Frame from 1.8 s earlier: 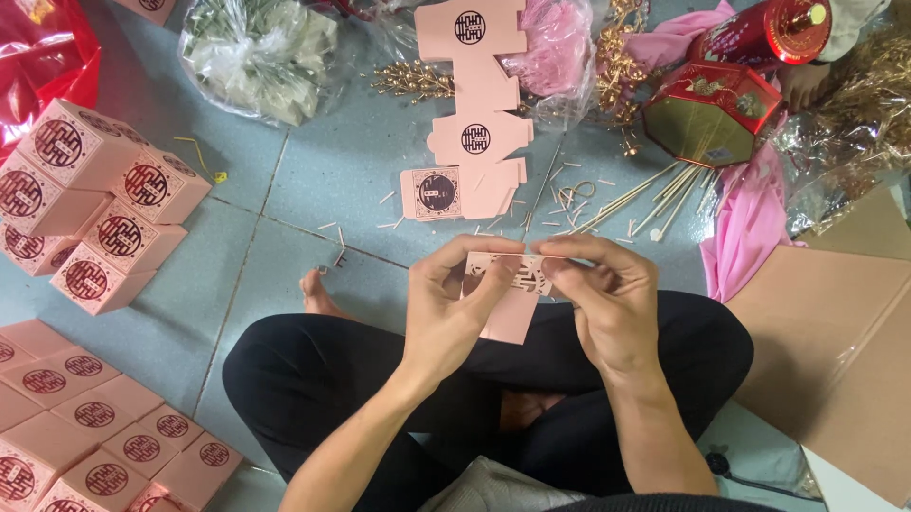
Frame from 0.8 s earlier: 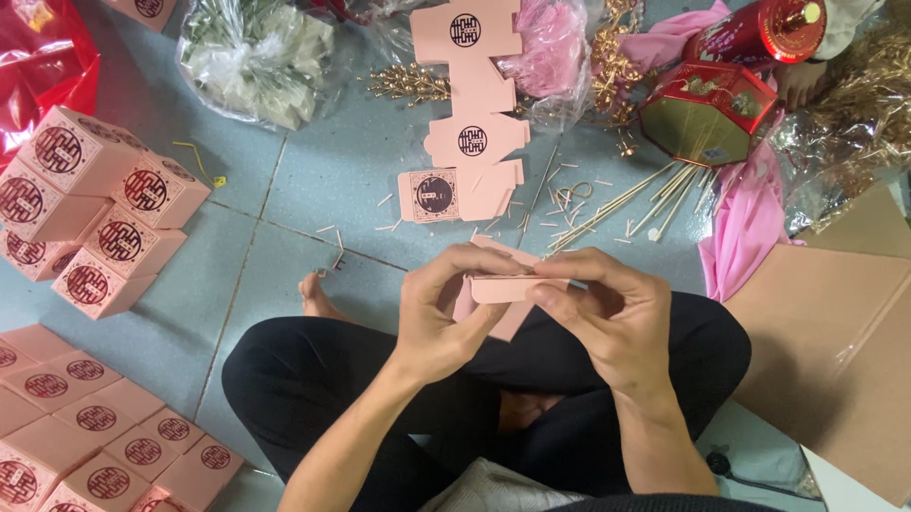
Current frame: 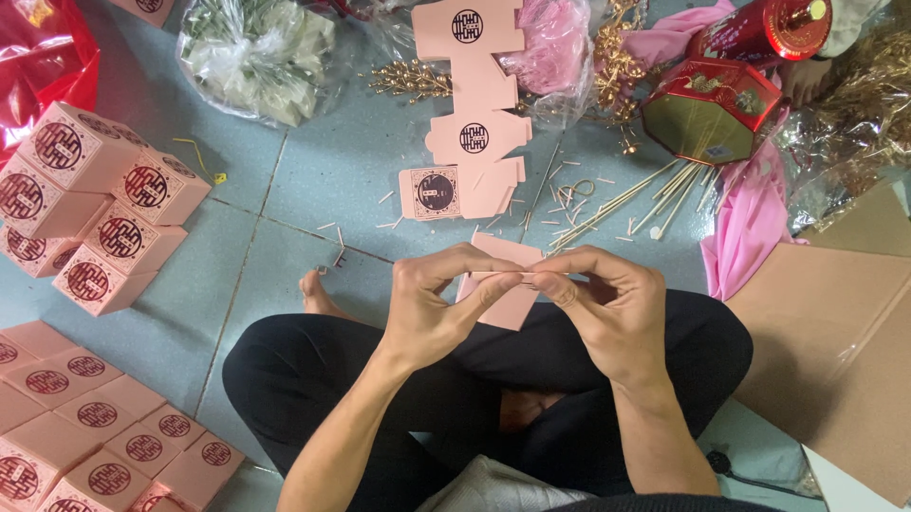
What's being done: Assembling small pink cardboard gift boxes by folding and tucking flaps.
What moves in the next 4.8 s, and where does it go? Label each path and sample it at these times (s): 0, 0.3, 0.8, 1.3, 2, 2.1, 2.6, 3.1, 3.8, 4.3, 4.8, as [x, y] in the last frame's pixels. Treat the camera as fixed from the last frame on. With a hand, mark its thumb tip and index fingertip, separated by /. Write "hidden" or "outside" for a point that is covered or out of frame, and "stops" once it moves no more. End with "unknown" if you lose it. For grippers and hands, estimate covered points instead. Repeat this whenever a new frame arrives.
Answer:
pink cardboard gift box: [501, 282] [499, 297] [522, 248] [491, 222] [479, 215] [479, 214] [477, 209] [478, 208] [477, 211] [477, 209] [493, 209]
left hand: [514, 282]/[519, 270] [504, 278]/[510, 268] [444, 207]/[502, 191] [441, 199]/[467, 172] [452, 201]/[455, 173] [452, 201]/[456, 173] [438, 206]/[450, 176] [436, 209]/[451, 180] [449, 215]/[459, 187] [445, 213]/[455, 190] [476, 221]/[474, 189]
right hand: [538, 281]/[539, 273] [528, 276]/[531, 264] [630, 221]/[619, 216] [519, 248]/[528, 218] [504, 260]/[490, 226] [500, 261]/[484, 226] [492, 255]/[477, 223] [484, 249]/[489, 220] [475, 246]/[479, 214] [473, 243]/[470, 216] [480, 246]/[480, 242]

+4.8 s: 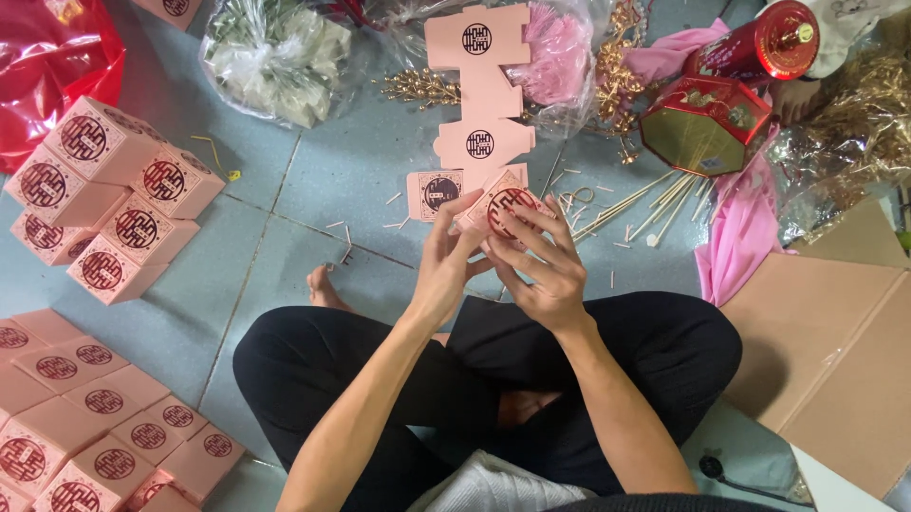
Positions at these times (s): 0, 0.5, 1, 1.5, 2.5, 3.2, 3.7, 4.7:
pink cardboard gift box: [498, 210] [498, 213] [498, 235] [500, 241] [506, 243] [274, 215] [247, 151] [234, 162]
left hand: [481, 222]/[480, 192] [475, 230]/[468, 191] [485, 215]/[473, 188] [488, 220]/[492, 202] [493, 221]/[505, 216] [235, 204]/[234, 200] [202, 145]/[204, 138] [279, 152]/[178, 141]
right hand: [485, 247]/[486, 242] [513, 239]/[532, 183] [524, 224]/[524, 196] [524, 221]/[520, 205] [524, 227]/[525, 203] [572, 227]/[556, 208] [560, 236]/[545, 220] [557, 237]/[540, 219]

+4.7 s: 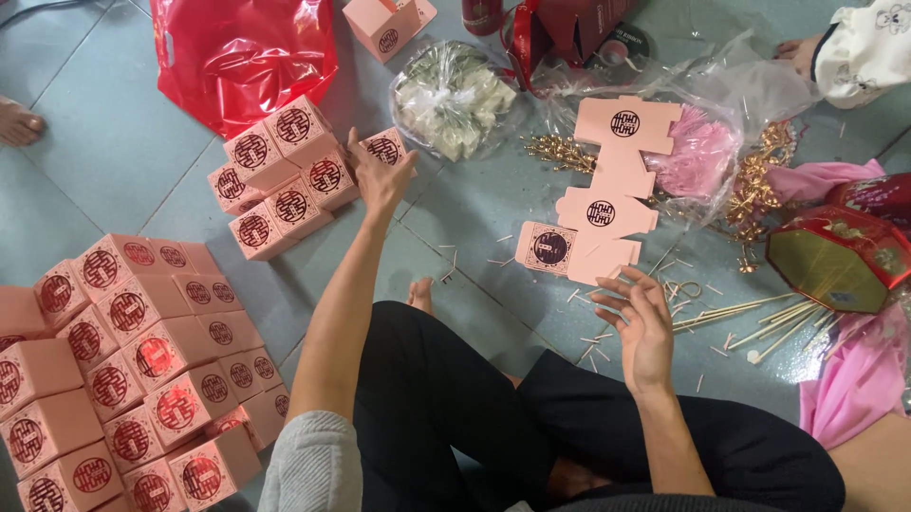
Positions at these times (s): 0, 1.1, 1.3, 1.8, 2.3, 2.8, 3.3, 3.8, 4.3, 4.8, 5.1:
pink cardboard gift box: [384, 154] [380, 148] [384, 153] [384, 153] [384, 153] [389, 150] [407, 164] stops
left hand: [419, 155]/[353, 127] [409, 175]/[379, 122] [414, 179]/[362, 119] [347, 203]/[338, 158] [335, 199]/[330, 160] [382, 187]/[378, 114] [383, 198]/[367, 173] [263, 261]/[211, 235] [277, 240]/[202, 216] [279, 243]/[247, 195] [285, 241]/[239, 189]
right hand: [639, 288]/[627, 269] [625, 287]/[618, 267] [630, 290]/[621, 271] [628, 300]/[620, 276] [625, 290]/[618, 269] stops

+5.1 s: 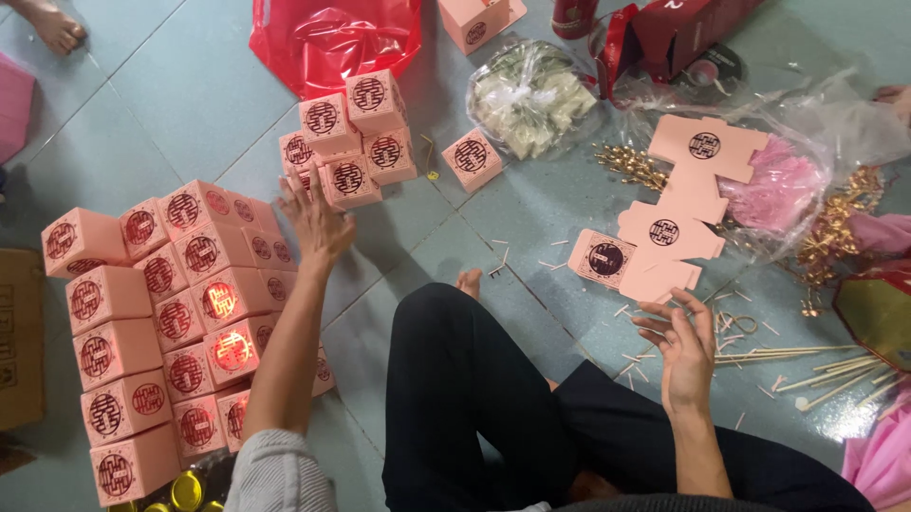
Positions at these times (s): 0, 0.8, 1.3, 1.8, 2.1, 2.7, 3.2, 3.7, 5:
pink cardboard gift box: [471, 159] [456, 156] [456, 156] [453, 159] [455, 160] [382, 149] [379, 145] [392, 149] [392, 149]
flat pink die-cut box template: [679, 216] [679, 216] [679, 216] [679, 216] [679, 216] [679, 216] [679, 216] [679, 216] [702, 209]
left hand: [343, 216]/[312, 160] [459, 184]/[448, 134] [457, 188]/[449, 130] [431, 181]/[430, 128] [444, 191]/[440, 134] [376, 179]/[369, 122] [375, 173]/[368, 121] [542, 243]/[554, 215] [626, 291]/[671, 254]
right hand: [681, 311]/[678, 291] [675, 307]/[676, 286] [673, 304]/[672, 285] [671, 305]/[673, 285] [676, 309]/[678, 287] [677, 310]/[677, 289] [676, 310]/[676, 289] [729, 357]/[740, 334] [730, 307]/[723, 282]

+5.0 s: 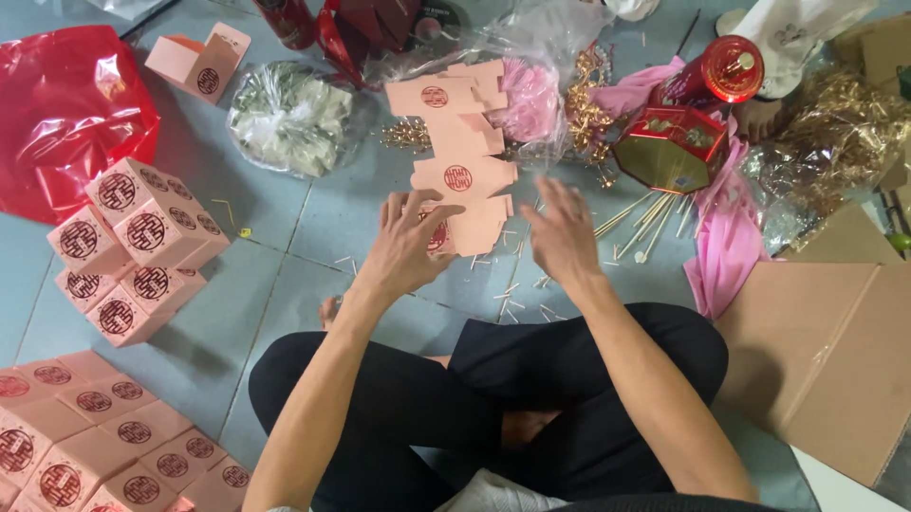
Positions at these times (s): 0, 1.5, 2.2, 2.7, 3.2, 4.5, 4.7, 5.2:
flat pink die-cut box template: [461, 162] [479, 203] [490, 228] [501, 222] [490, 236] [494, 209] stops
left hand: [448, 260]/[461, 212] [444, 219]/[442, 218] [448, 224]/[466, 227] [461, 222]/[460, 205] [465, 231]/[474, 222] [458, 230]/[463, 216] [451, 223]/[456, 201] [480, 243]/[458, 192]
right hand: [538, 226]/[523, 208] [561, 189]/[623, 140] [470, 225]/[457, 209] [502, 208]/[520, 176] [487, 207]/[497, 205] [493, 219]/[502, 201] [488, 217]/[495, 209] [496, 207]/[504, 197]

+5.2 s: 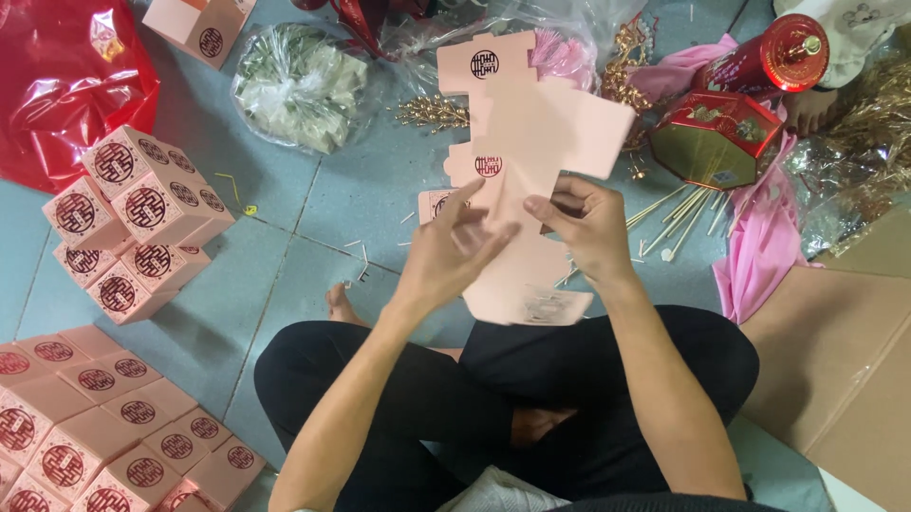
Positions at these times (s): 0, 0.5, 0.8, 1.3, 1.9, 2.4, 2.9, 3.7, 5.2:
flat pink die-cut box template: [524, 199] [490, 178] [499, 168] [495, 159] [533, 167] [538, 169] [553, 158] [503, 142] [490, 140]
left hand: [508, 241]/[485, 182] [475, 205]/[458, 181] [489, 222]/[498, 220] [488, 223]/[506, 206] [492, 211]/[478, 196] [506, 228]/[502, 185] [501, 242]/[499, 212] [484, 214]/[481, 195] [494, 212]/[496, 199]
right hand: [526, 201]/[534, 188] [522, 222]/[529, 203] [519, 208]/[531, 195] [504, 223]/[524, 192] [521, 216]/[537, 205] [517, 216]/[533, 206] [537, 204]/[560, 193] [519, 225]/[534, 202] [499, 225]/[515, 202]

